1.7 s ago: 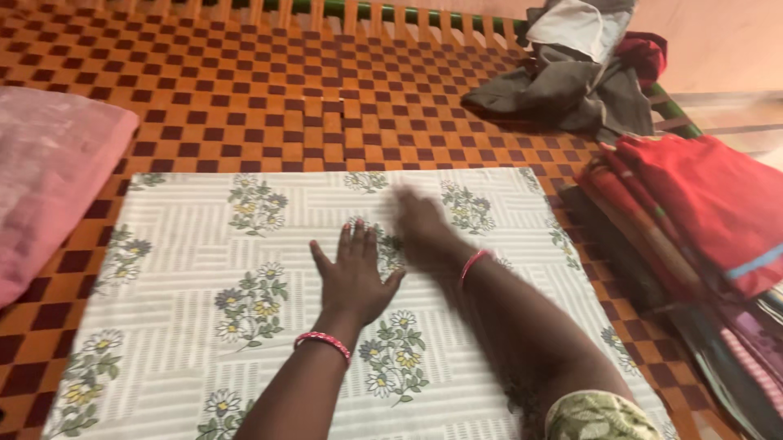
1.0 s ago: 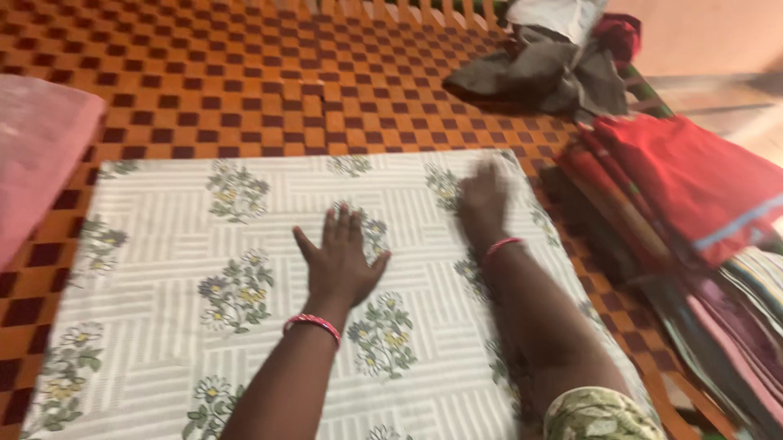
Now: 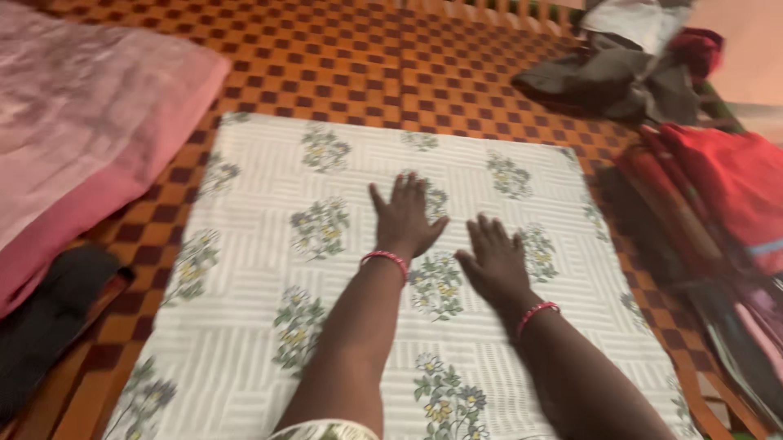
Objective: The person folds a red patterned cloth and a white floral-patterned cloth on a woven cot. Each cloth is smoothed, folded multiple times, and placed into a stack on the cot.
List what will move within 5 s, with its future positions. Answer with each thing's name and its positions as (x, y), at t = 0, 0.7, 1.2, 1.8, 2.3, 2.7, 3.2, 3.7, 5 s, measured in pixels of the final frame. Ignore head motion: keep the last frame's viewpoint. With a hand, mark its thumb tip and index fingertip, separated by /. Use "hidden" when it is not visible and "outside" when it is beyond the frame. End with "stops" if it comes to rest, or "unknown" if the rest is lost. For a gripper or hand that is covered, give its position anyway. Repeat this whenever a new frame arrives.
white floral-patterned cloth: (398, 269) (398, 269) (398, 269) (398, 269) (393, 263) (426, 278) (454, 272) (503, 278) (405, 214)
left hand: (445, 217)/(420, 178) (222, 202)/(190, 192) (320, 251)/(282, 218) (186, 277)/(148, 271) (160, 379)/(160, 349) (296, 327)/(318, 267) (450, 304)/(456, 285) (427, 300)/(484, 256) (339, 272)/(306, 247)
right hand: (457, 253)/(471, 222) (455, 244)/(468, 211) (456, 249)/(467, 215) (454, 265)/(453, 234) (581, 347)/(602, 304) (584, 327)/(596, 288) (461, 291)/(446, 265) (487, 430)/(432, 412) (623, 319)/(602, 270)

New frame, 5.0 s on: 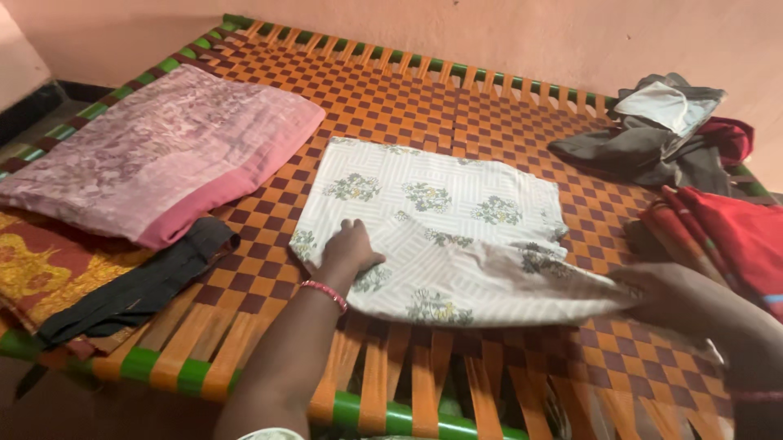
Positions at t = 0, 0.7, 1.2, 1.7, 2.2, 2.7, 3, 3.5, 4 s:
white floral-patterned cloth: (440, 238) (423, 298) (489, 17) (440, 203) (428, 289) (463, 237) (443, 259) (439, 220) (437, 236)
left hand: (381, 259)/(358, 237) (287, 281)/(290, 280) (344, 42)/(340, 37) (313, 213)/(318, 203) (280, 310)/(282, 311) (333, 182)/(335, 177) (344, 218)/(328, 192) (322, 169)/(323, 132) (377, 240)/(365, 213)
right hand: (619, 316)/(602, 275) (680, 320)/(673, 311) outside (704, 256)/(692, 252) (696, 283)/(696, 277) (624, 158)/(647, 143) (568, 257)/(592, 237) (578, 176)/(576, 169) (470, 262)/(473, 231)

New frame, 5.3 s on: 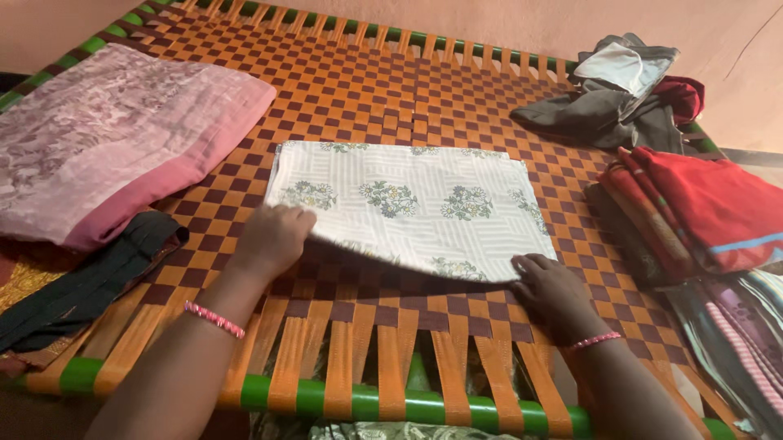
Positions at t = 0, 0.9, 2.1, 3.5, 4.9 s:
white floral-patterned cloth: (410, 210) (478, 104) (412, 210) stops
left hand: (301, 222)/(306, 225) outside (366, 222)/(340, 194) (373, 202)/(350, 179) (367, 193)/(351, 172)
right hand: (521, 288)/(520, 262) (738, 89)/(749, 89) (475, 237)/(492, 214) (464, 202)/(464, 180) (427, 228)/(434, 198)

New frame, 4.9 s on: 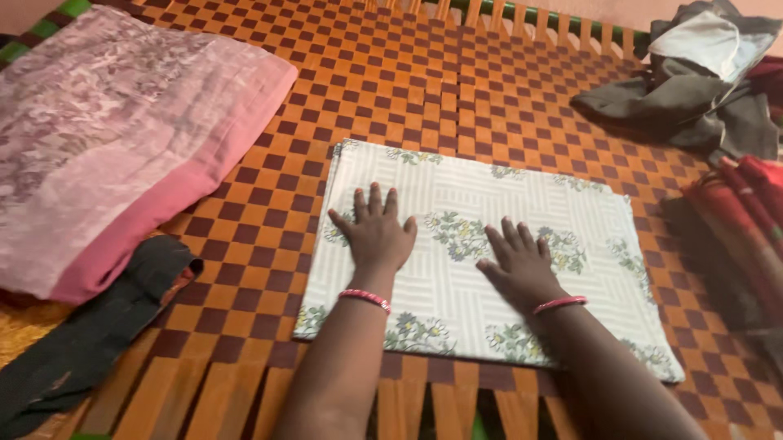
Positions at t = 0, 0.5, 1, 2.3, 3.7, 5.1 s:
left hand: (409, 218)/(389, 190) (411, 220)/(390, 194) (407, 227)/(389, 200) (405, 217)/(385, 190) (394, 200)/(369, 174) (409, 167)/(387, 141)
right hand: (478, 262)/(486, 224) (485, 262)/(494, 228) (488, 261)/(498, 229) (480, 254)/(491, 224) (480, 247)/(488, 214) (479, 241)/(486, 210)

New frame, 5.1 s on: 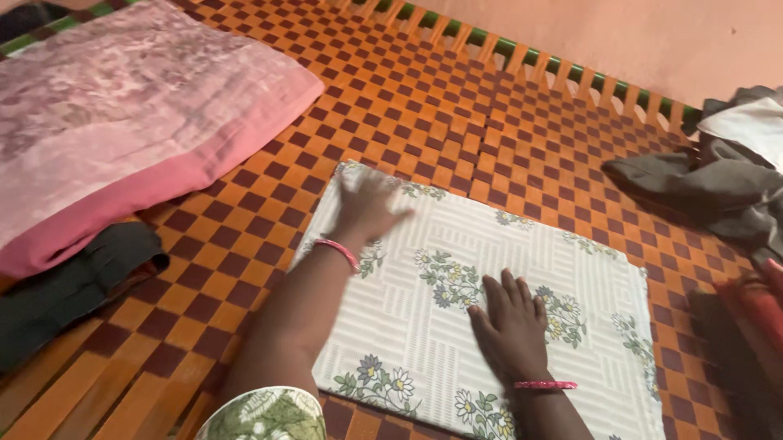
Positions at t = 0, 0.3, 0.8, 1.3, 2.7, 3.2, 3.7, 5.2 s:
left hand: (414, 212)/(398, 179) (393, 190)/(389, 163) (481, 306)/(480, 268) (482, 320)/(480, 270) (487, 308)/(485, 268) (490, 311)/(484, 270) (493, 315)/(488, 274) (366, 200)/(355, 169)
right hand: (473, 309)/(489, 276) (472, 308)/(489, 277) (543, 326)/(565, 301) (467, 317)/(481, 276) (486, 314)/(509, 280) (631, 347)/(666, 336) (548, 352)/(585, 324) (550, 349)/(582, 324)

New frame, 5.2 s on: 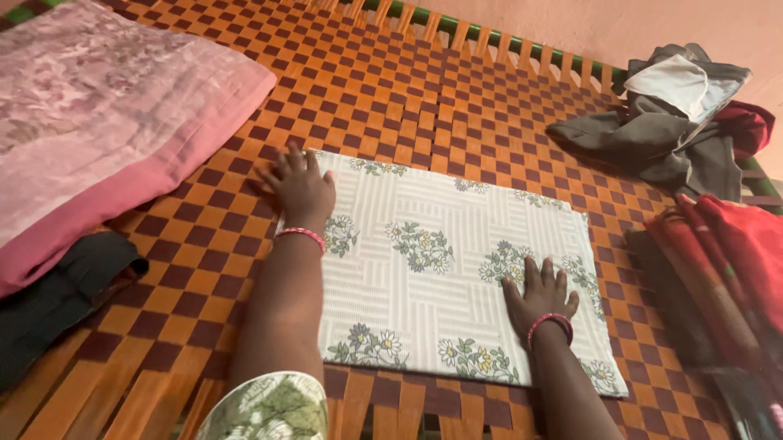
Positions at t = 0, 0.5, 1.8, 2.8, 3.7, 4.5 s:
white floral-patterned cloth: (440, 266) (440, 266) (367, 260) (387, 273) (408, 296) (408, 296)
left hand: (323, 173)/(309, 146) (432, 317)/(422, 270) (267, 204)/(317, 208) (288, 231)/(289, 210) (375, 281)/(371, 246) (375, 279)/(351, 238)
right hand: (505, 283)/(530, 258) (550, 310)/(581, 297) (307, 324)/(303, 285) (441, 338)/(437, 325) (504, 298)/(527, 270) (431, 287)/(448, 255)

